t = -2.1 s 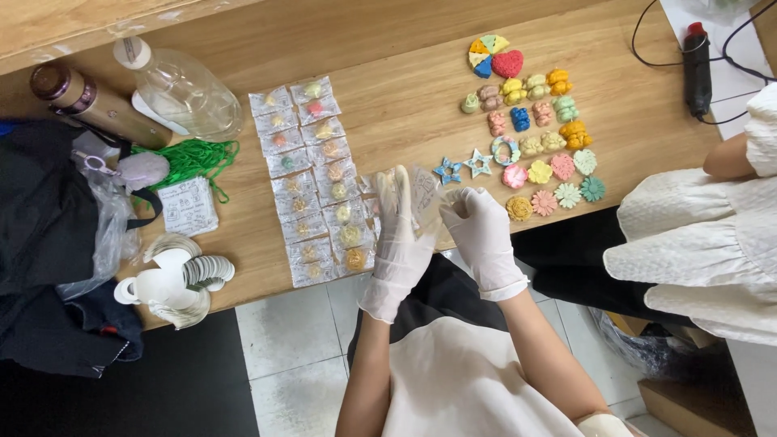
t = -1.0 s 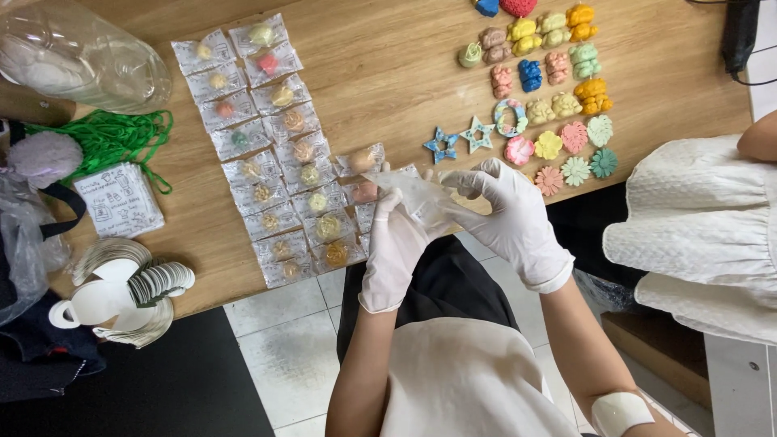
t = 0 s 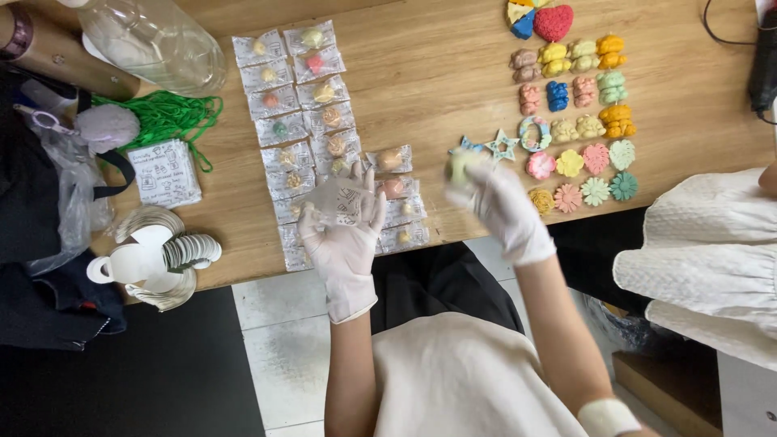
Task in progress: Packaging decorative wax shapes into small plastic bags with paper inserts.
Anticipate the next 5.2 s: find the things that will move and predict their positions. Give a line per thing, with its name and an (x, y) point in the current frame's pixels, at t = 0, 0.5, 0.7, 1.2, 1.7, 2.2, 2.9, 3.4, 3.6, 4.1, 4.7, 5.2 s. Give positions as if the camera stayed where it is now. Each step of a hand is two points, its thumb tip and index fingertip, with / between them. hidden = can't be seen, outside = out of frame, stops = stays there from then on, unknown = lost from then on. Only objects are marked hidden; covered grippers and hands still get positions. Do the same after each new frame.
small plastic bag with printed insert: (340, 202) (365, 229) (376, 238) (396, 241) (396, 239) (404, 248) (418, 256) (423, 263) (431, 262) (425, 273) (427, 312) (452, 254)
pale green wax rosebud: (459, 170) (409, 260) (419, 262) (433, 258) (404, 244) (398, 245) (407, 253) (399, 256) (406, 253) (407, 257) hidden hidden
left hand: (304, 209)/(334, 170) (359, 256)/(327, 180) (387, 284)/(348, 190) (353, 249)/(355, 202) (365, 236)/(379, 212) (372, 230)/(395, 215) (389, 246)/(409, 222) (414, 253)/(411, 223) (393, 256)/(413, 225) (396, 250)/(399, 219) (415, 260)/(450, 264) (421, 293)/(413, 233)
right hand: (466, 166)/(453, 156) (422, 263)/(412, 239) (428, 266)/(426, 247) (445, 262)/(444, 243) (450, 263)/(435, 243) (410, 315)/(415, 282) (422, 299)/(433, 274) (409, 311)/(398, 276) (419, 307)/(401, 283) (455, 305)/(438, 296) (455, 327)/(449, 310) (482, 257)/(484, 247)

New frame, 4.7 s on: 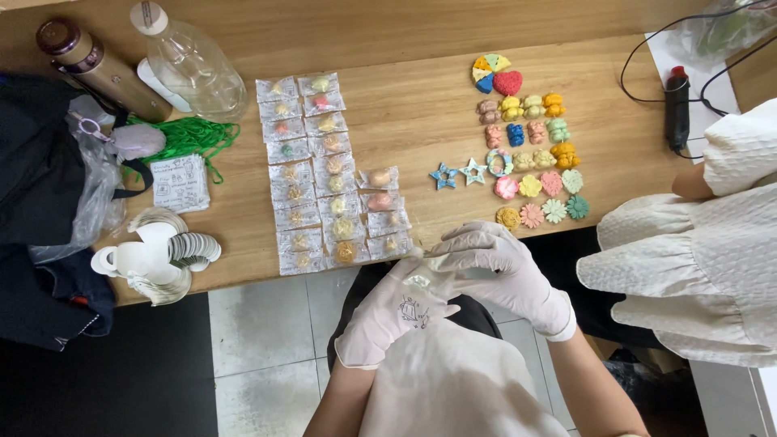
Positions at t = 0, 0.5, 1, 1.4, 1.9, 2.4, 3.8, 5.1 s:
small plastic bag with printed insert: (424, 289) (444, 229) (435, 240) (437, 241) (437, 242) (438, 239) (445, 246) (440, 239)
left hand: (413, 255)/(442, 259) (420, 256)/(413, 216) (412, 232)/(411, 225) (402, 227)/(394, 204) (404, 235)/(418, 224) (412, 235)/(415, 218) (428, 237)/(425, 225) (437, 247)/(424, 225)
right hand: (448, 288)/(443, 265) (467, 232)/(468, 226) (459, 227)/(460, 221) (463, 218)/(463, 186) (492, 197)/(466, 207) (458, 222)/(454, 214) (452, 243)/(446, 218) (479, 226)/(459, 226)

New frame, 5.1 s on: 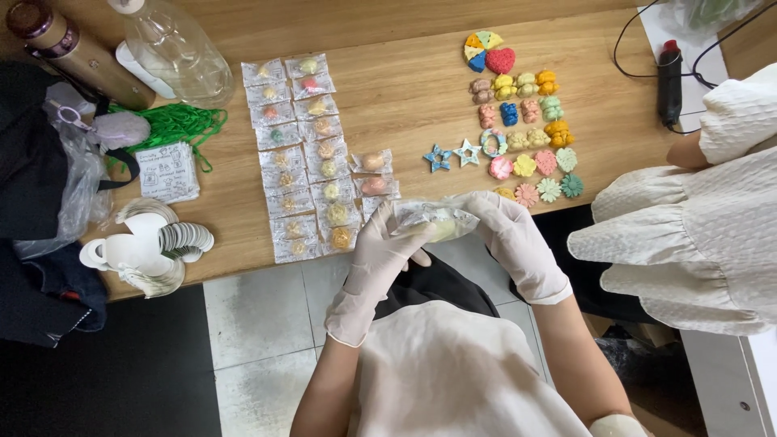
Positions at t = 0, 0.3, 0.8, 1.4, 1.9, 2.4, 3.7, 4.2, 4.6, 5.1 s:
small plastic bag with printed insert: (435, 220) (430, 225) (419, 238) (413, 257) (411, 261) (413, 261) (381, 148) (378, 141) (377, 132) (360, 105)
pale green wax rosebud: (442, 226) (428, 229) (420, 244) (411, 260) (410, 264) (411, 265) (378, 150) (378, 142) (375, 133) (359, 106)
left hand: (431, 228)/(418, 206) (421, 228)/(417, 214) (419, 235)/(417, 230) (412, 247)/(406, 254) (415, 250)/(411, 253) (415, 251)/(407, 255) (351, 240)/(341, 228) (350, 241)/(339, 229) (358, 225)/(337, 207) unknown
right hand: (474, 204)/(453, 206) (445, 238)/(439, 212) (440, 238)/(434, 230) (430, 254)/(421, 251) (427, 259)/(418, 255) (423, 263)/(414, 257) (379, 140)/(381, 136) (380, 140)/(380, 121) (384, 129)/(387, 109) (428, 151)/(426, 140)

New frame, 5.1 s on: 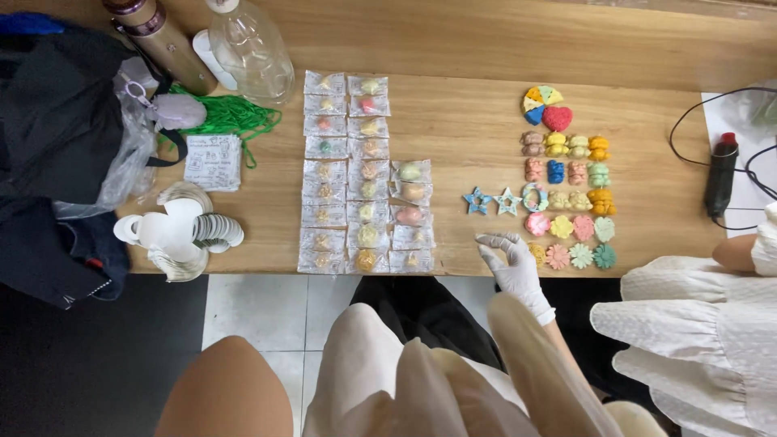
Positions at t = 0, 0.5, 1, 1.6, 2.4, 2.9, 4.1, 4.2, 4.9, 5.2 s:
small plastic bag with printed insert: (212, 163) (212, 163) (217, 171) (363, 247) (483, 341) (470, 331) (477, 290) (474, 284) (476, 295) (468, 288)
right hand: (481, 252)/(480, 240) (494, 268)/(489, 257) (509, 274)/(505, 263) (469, 273)/(469, 255) (498, 286)/(506, 269) (490, 298)/(496, 272) (465, 307)/(470, 299) (461, 308)/(466, 301) (455, 301)/(463, 281) (459, 295)/(466, 284)

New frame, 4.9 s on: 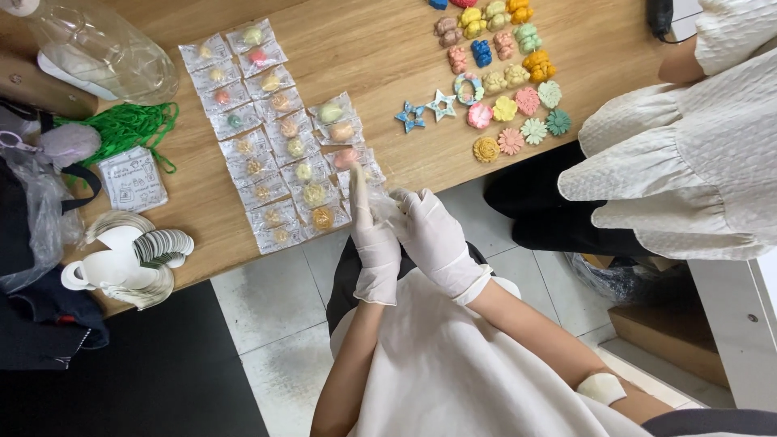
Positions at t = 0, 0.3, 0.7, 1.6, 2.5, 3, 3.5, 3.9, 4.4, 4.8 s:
small plastic bag with printed insert: (384, 206) (381, 201) (386, 208) (400, 219) (369, 216) (364, 213) (348, 193) (336, 207) (339, 204) (346, 199)
golden orange wax flower: (486, 149) (486, 149) (486, 149) (486, 149) (486, 149) (468, 152) (404, 207) (352, 239) (349, 231) (356, 224)
left hand: (383, 206)/(352, 165) (382, 206)/(363, 167) (383, 213)/(367, 171) (380, 191)/(393, 186) (342, 200)/(373, 187) (336, 202)/(367, 187) (309, 185)/(333, 162) (298, 206)/(309, 164) (286, 203)/(310, 164) (306, 196)/(316, 159)
right hand: (394, 220)/(395, 196) (400, 211)/(403, 197) (401, 218)/(406, 210) (415, 215)/(414, 209) (476, 171)/(487, 131) (469, 171)/(479, 143) (410, 221)/(406, 200) (364, 248)/(362, 223) (372, 239)/(372, 205) (374, 233)/(382, 206)

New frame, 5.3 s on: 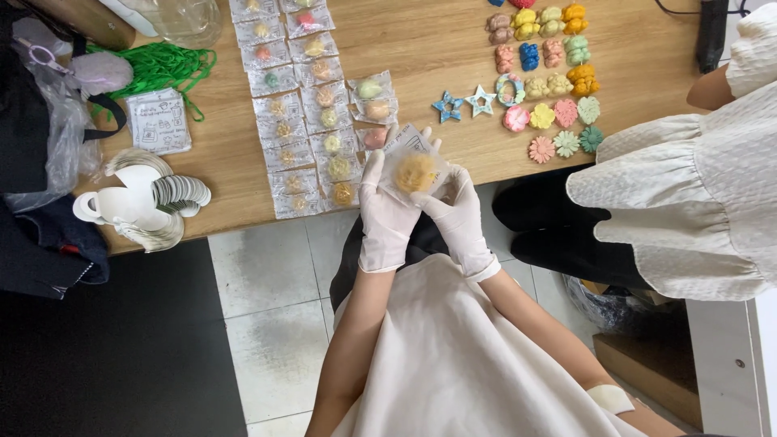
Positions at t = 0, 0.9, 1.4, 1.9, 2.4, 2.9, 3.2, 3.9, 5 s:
small plastic bag with printed insert: (410, 169) (419, 165) (410, 160) (406, 164) (435, 200) (443, 218) (436, 206) (458, 175) (439, 188)
golden orange wax flower: (414, 172) (414, 159) (395, 152) (392, 158) (429, 191) (438, 214) (440, 207) hidden hidden
left hand: (375, 153)/(396, 124) (402, 160)/(421, 139) (407, 162)/(403, 133) (414, 169)/(400, 135) (421, 190)/(433, 167) (426, 206)/(435, 196) (402, 184)/(446, 188) (440, 179)/(445, 156) (397, 167)/(392, 121)
right hand: (414, 195)/(433, 170) (426, 182)/(475, 156) (444, 175)/(435, 195) (443, 188)/(441, 188) (477, 206)/(501, 167) (475, 224)/(461, 192) (471, 203)/(475, 182) (490, 160)/(502, 130) (472, 152)/(464, 132)

